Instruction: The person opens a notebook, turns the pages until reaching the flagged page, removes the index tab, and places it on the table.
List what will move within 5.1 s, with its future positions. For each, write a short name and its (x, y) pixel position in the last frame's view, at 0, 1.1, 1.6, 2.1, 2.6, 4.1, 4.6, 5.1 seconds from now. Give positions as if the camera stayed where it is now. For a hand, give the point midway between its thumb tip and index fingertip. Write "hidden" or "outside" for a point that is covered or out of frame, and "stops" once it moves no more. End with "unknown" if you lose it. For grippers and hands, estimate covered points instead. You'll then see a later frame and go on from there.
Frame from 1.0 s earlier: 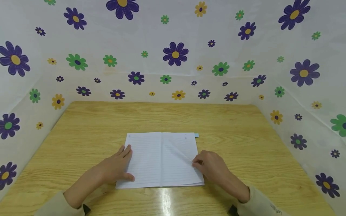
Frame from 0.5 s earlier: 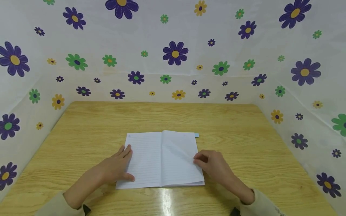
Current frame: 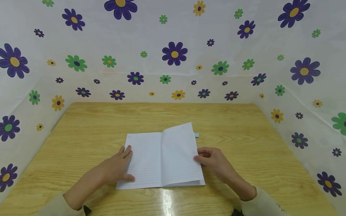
right hand: (194, 153) (187, 152) (183, 149) (176, 148) (172, 149) (166, 150) (172, 151) (182, 156)

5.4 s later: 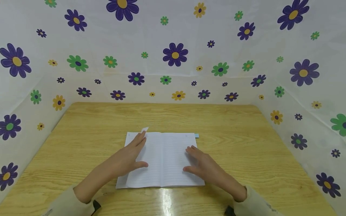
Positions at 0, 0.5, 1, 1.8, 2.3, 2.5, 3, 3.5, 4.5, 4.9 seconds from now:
left hand: (149, 150) (143, 156) (152, 161) (138, 163) unknown
right hand: (185, 157) (187, 162) (188, 164) (189, 164) (191, 163) (191, 163) (191, 162) (193, 165) (193, 162) (197, 154)

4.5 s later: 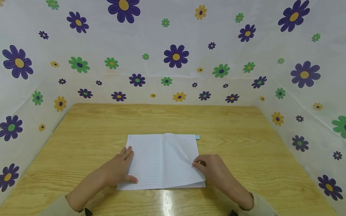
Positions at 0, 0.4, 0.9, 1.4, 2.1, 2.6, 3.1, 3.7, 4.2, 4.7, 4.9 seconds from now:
right hand: (193, 163) (198, 155) (198, 156) (191, 155) (175, 155) (173, 154) (169, 154) (168, 156) (167, 157) (182, 157) (186, 158)

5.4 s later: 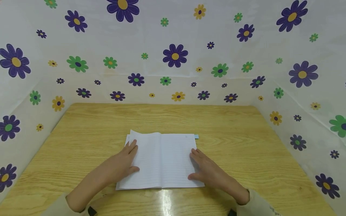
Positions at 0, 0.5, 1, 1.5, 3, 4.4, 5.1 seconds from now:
left hand: (141, 156) (140, 160) (145, 167) (136, 168) stops
right hand: (190, 164) (191, 164) (191, 164) (191, 164) (194, 154) (196, 159) (195, 158)

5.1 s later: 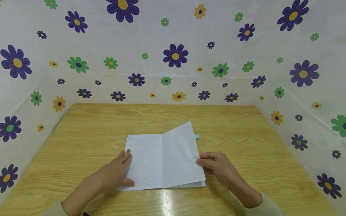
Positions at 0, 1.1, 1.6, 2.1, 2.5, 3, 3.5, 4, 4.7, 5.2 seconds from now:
left hand: (136, 168) (137, 164) (153, 144) (169, 139) (169, 142) (162, 144) (147, 152) (139, 157) (148, 164) (150, 169)
right hand: (196, 158) (174, 156) (171, 154) (169, 153) (166, 153) (173, 154) (184, 158) (186, 160) (186, 166) (189, 165)

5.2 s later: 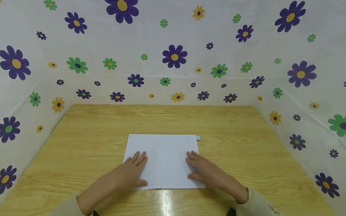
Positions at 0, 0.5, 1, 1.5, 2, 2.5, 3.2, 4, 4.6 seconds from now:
right hand: (188, 165) (191, 164) (192, 164) (190, 166) (188, 166) (195, 149) (193, 152) (179, 153) (174, 150)

